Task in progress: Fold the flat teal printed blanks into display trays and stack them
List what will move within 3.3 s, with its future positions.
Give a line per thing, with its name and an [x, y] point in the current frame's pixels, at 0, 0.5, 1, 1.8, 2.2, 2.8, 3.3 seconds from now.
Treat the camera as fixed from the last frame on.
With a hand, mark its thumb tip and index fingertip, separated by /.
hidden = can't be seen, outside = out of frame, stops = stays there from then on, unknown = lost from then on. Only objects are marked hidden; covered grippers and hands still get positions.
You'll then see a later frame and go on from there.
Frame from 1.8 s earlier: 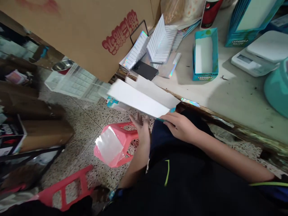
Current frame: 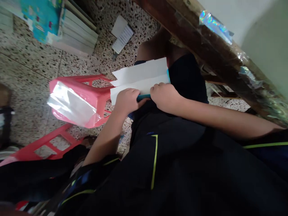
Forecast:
teal printed tray blank: [140, 81] [146, 82] [154, 84] [155, 76] [156, 75] [158, 81] [159, 79]
right hand: [157, 95]/[155, 95] [133, 116]/[112, 35] [159, 92]/[159, 94] [151, 92]/[151, 92] [154, 89]/[150, 87] [154, 97]/[154, 95] [148, 94]/[143, 93]

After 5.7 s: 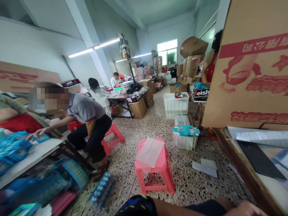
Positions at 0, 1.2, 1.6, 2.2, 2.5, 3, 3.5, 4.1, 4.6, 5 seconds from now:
teal printed tray blank: hidden hidden [225, 198] outside hidden hidden hidden hidden hidden hidden

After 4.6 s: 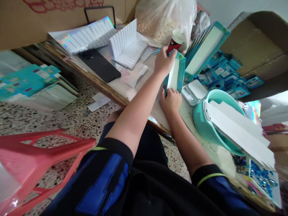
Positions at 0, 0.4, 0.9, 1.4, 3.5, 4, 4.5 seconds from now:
left hand: [172, 55]/[169, 53] [172, 54]/[170, 43] [170, 48]/[165, 43] [175, 46]/[171, 40] [163, 72]/[167, 68] unknown
right hand: [162, 91]/[164, 97] [164, 88]/[170, 98] [177, 85]/[180, 95] [173, 89]/[174, 94] [171, 88]/[174, 95] [177, 88]/[176, 97] [177, 85]/[176, 97]

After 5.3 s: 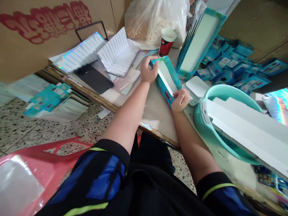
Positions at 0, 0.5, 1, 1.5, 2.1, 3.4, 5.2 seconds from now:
teal printed tray blank: [168, 79] [166, 80] [164, 88] [162, 86] [161, 69] [163, 77] [168, 68]
teal printed tray blank: [250, 133] [250, 133] [250, 133] [250, 133] [250, 133] [260, 136] outside
left hand: [159, 61]/[157, 59] [155, 60]/[155, 60] [146, 60]/[154, 66] [149, 59]/[153, 65] [141, 62]/[140, 56] [157, 88]/[159, 88] [266, 153]/[239, 119]
right hand: [185, 91]/[174, 98] [172, 87]/[170, 97] [163, 99]/[164, 106] [162, 97]/[161, 104] [162, 82]/[159, 73] [277, 128]/[261, 126] unknown

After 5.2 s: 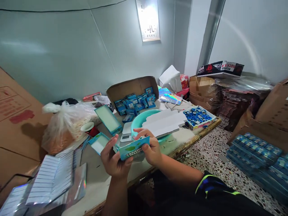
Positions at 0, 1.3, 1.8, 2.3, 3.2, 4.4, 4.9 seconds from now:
teal printed tray blank: [134, 147] [103, 163] [113, 151] [77, 172] [134, 168] [100, 165] [138, 167]
left hand: [132, 157]/[125, 153] [69, 205]/[109, 158] unknown

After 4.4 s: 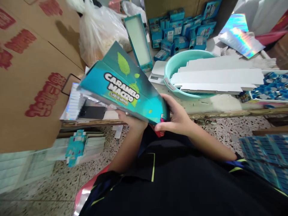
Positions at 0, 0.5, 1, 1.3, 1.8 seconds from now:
teal printed tray blank: [126, 87] [158, 106] [160, 110] [151, 103] [143, 95]
right hand: [152, 124]/[156, 91] [159, 116]/[161, 112] [155, 118]/[162, 116] [163, 116]/[159, 105] [157, 106]/[165, 81]

